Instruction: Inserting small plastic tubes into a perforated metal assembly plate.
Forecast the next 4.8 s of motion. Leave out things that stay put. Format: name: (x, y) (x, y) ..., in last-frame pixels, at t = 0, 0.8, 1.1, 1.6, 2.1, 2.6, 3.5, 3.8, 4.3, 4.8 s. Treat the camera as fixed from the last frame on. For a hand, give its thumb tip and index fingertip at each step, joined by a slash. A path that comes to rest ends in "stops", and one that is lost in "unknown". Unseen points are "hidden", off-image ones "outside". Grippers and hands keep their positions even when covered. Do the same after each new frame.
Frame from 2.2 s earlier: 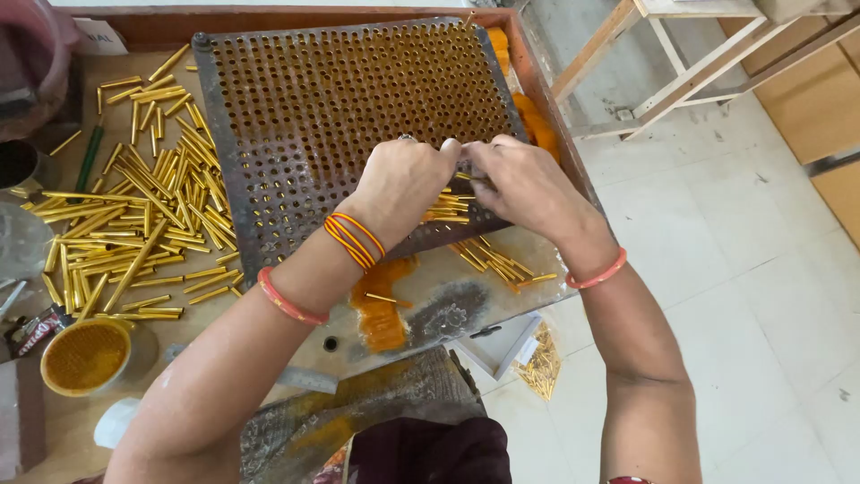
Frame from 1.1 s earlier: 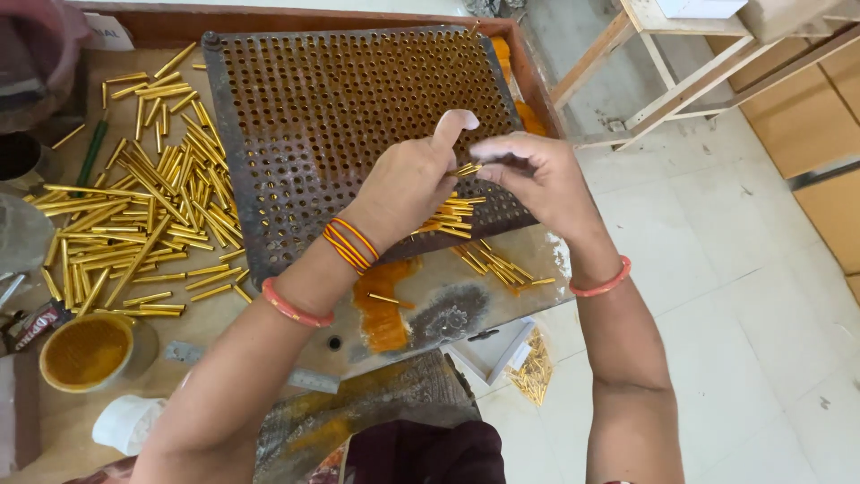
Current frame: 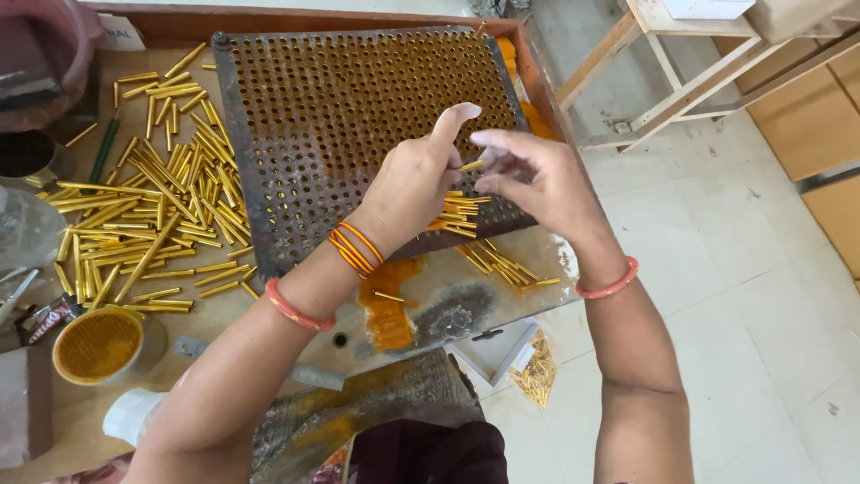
small bunch of gold tubes: hidden hidden (449, 144) (449, 151) (448, 166) (435, 143) (444, 156) hidden hidden hidden
gold tube: hidden hidden (476, 199) (497, 159) hidden hidden hidden hidden hidden hidden
gold tube: hidden hidden hidden hidden (468, 158) (499, 130) hidden hidden hidden hidden
left hand: (451, 175)/(468, 107) (444, 162)/(467, 119) (418, 156)/(449, 88) (425, 157)/(439, 86) (446, 171)/(456, 93) (434, 149)/(433, 79) (424, 162)/(436, 91) (452, 172)/(457, 109) (441, 181)/(450, 163) (427, 170)/(450, 118)
right hand: (487, 183)/(477, 147) (486, 143)/(504, 140) (496, 205)/(497, 191) (518, 154)/(520, 144) (471, 170)/(470, 135) (511, 146)/(505, 145) (473, 159)/(494, 148) (492, 162)/(489, 154) (517, 155)/(515, 143) (478, 188)/(474, 157)

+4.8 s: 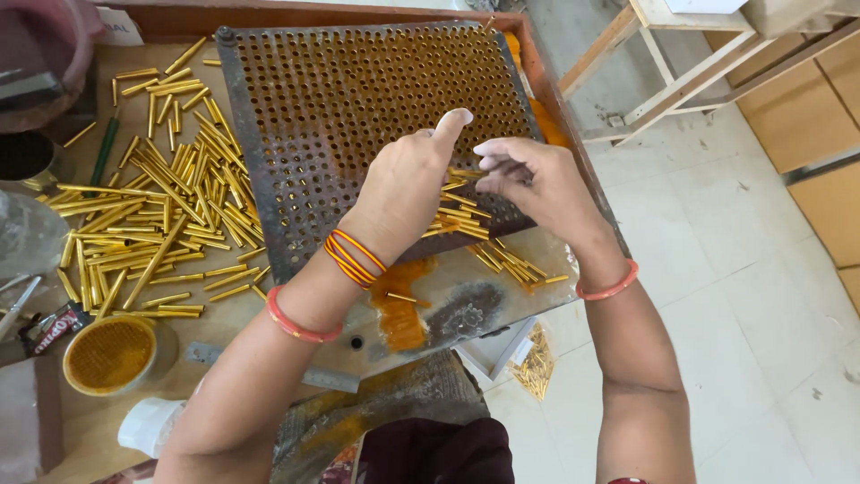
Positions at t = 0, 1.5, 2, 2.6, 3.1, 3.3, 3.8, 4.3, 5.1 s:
gold tube: (468, 173) (490, 159) hidden hidden hidden hidden hidden hidden hidden
left hand: (433, 167)/(458, 113) (445, 173)/(448, 165) (446, 167)/(447, 154) (411, 158)/(428, 134) (417, 157)/(428, 120) (421, 166)/(439, 126) (409, 170)/(413, 165) (438, 162)/(449, 119) (418, 152)/(432, 123)
right hand: (485, 185)/(481, 153) (513, 157)/(513, 140) (472, 159)/(487, 149) (499, 149)/(497, 136) (455, 156)/(473, 146) (473, 162)/(463, 149) (485, 158)/(487, 144) (489, 158)/(476, 146) (457, 149)/(469, 138)

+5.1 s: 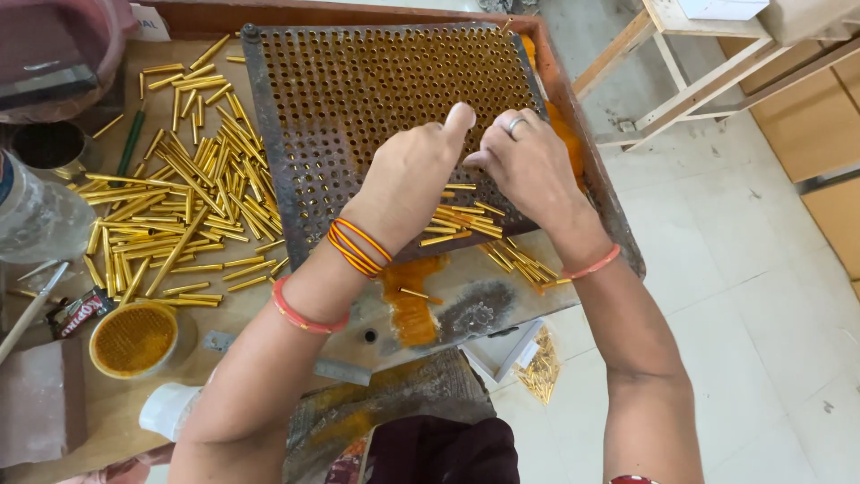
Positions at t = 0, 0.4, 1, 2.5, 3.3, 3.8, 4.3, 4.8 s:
gold tube: hidden hidden hidden hidden hidden hidden (471, 204) (477, 168)
left hand: (439, 155)/(454, 127) (475, 171)/(482, 96) (441, 153)/(450, 130) (481, 168)/(477, 159) (446, 223)/(453, 207) (447, 223)/(448, 214) (425, 200)/(452, 155) (424, 175)/(439, 153)
right hand: (476, 154)/(489, 143) (506, 168)/(495, 155) (498, 165)/(508, 153) (501, 175)/(499, 156) (468, 171)/(495, 162) (522, 182)/(528, 180) (493, 214)/(495, 199) (500, 155)/(502, 145)

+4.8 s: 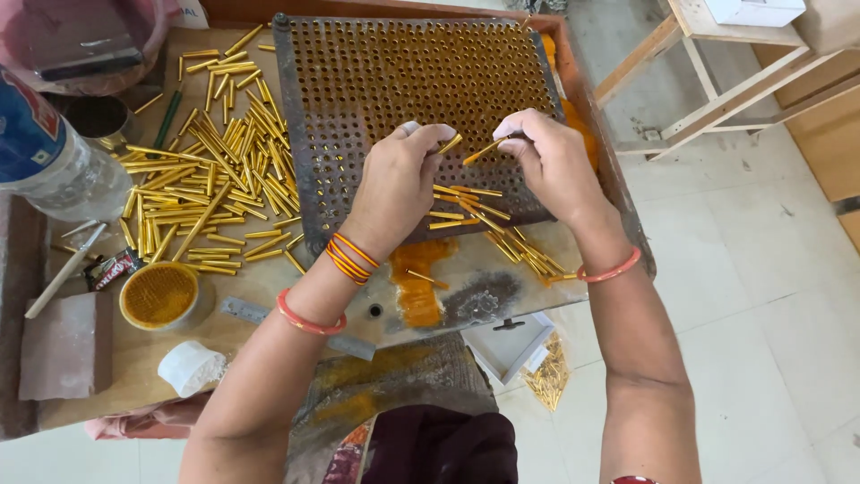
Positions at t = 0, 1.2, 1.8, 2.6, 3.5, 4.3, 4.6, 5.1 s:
small bunch of gold tubes: (449, 144) hidden hidden hidden (435, 173) hidden hidden hidden
gold tube: hidden (468, 145) (446, 149) (421, 144) hidden hidden hidden hidden
left hand: (432, 155)/(447, 134) (429, 180)/(445, 151) (442, 154)/(414, 109) (424, 149)/(421, 138) (413, 161)/(416, 138) (384, 133)/(380, 94) (450, 182)/(446, 180) (511, 230)/(512, 217)
right hand: (505, 139)/(506, 129) (479, 140)/(485, 128) (477, 151)/(474, 135) (446, 160)/(454, 125) (461, 159)/(477, 148) (457, 141)/(462, 131) (476, 169)/(479, 166) (528, 160)/(528, 145)

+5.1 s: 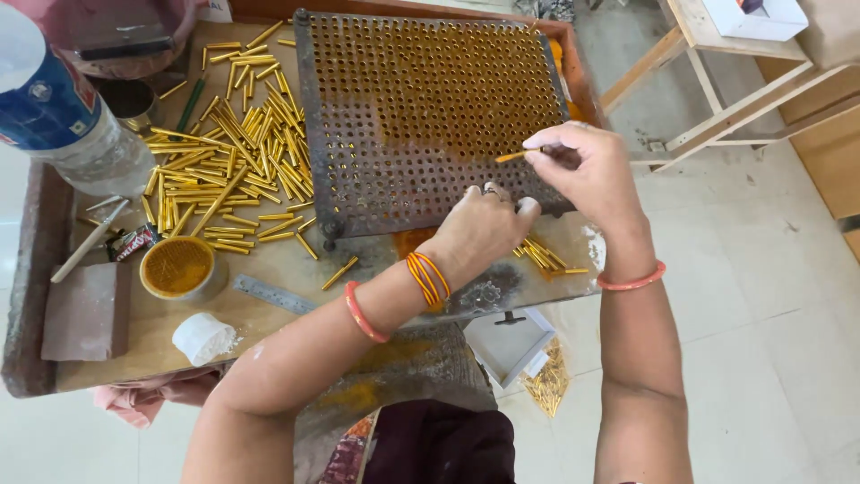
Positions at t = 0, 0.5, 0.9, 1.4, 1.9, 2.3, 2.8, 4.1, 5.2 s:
small bunch of gold tubes: hidden (453, 145) (420, 143) (411, 140) (409, 135) hidden hidden hidden hidden
gold tube: (516, 155) (469, 150) (454, 159) hidden hidden hidden hidden hidden hidden
left hand: (514, 225)/(514, 213) (434, 162)/(447, 129) (413, 155)/(399, 106) (414, 155)/(397, 105) (399, 153)/(384, 94) (414, 162)/(401, 101) (405, 146)/(407, 126) (445, 264)/(442, 258) (417, 159)/(400, 114)
right hand: (532, 157)/(531, 142) (490, 145)/(492, 131) (467, 145)/(479, 139) (463, 145)/(462, 128) (450, 140)/(463, 132) (447, 154)/(442, 138) (460, 147)/(465, 137) (524, 229)/(518, 197) (439, 155)/(434, 141)

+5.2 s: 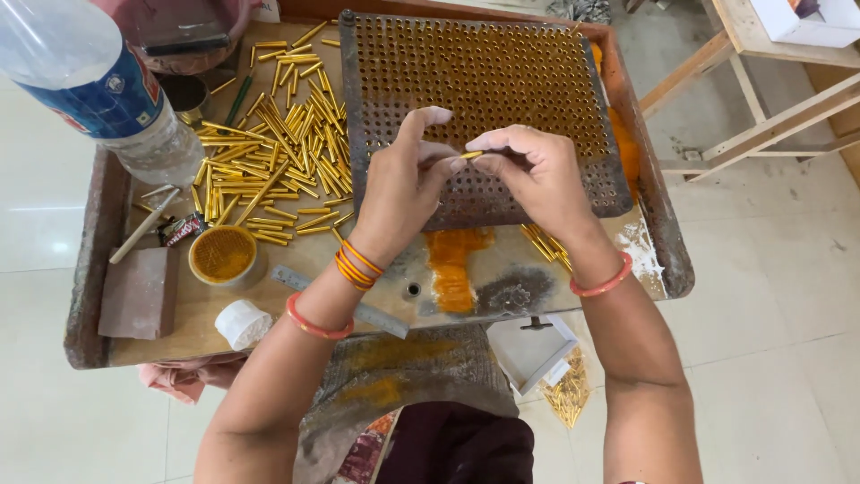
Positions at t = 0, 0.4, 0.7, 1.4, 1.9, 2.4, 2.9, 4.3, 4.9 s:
perforated metal plate: (480, 118) (480, 118) (480, 118) (481, 117) (485, 113) (482, 111) (489, 115) (523, 129) (523, 129)
gold tube: (470, 155) (489, 152) (471, 157) hidden hidden hidden hidden hidden hidden
left hand: (459, 163)/(444, 118) (383, 238)/(337, 167) (384, 238)/(368, 185) (392, 230)/(380, 178) (396, 215)/(380, 170) (397, 209)/(377, 168) (397, 212)/(378, 171) (609, 221)/(615, 197) (556, 225)/(577, 217)
right hand: (481, 159)/(477, 145) (511, 153)/(513, 137) (479, 152)/(499, 146) (641, 173)/(633, 153) (645, 169)/(630, 148) (656, 171)/(627, 144) (636, 195)/(642, 171) (618, 203)/(680, 169) (619, 263)/(622, 252)

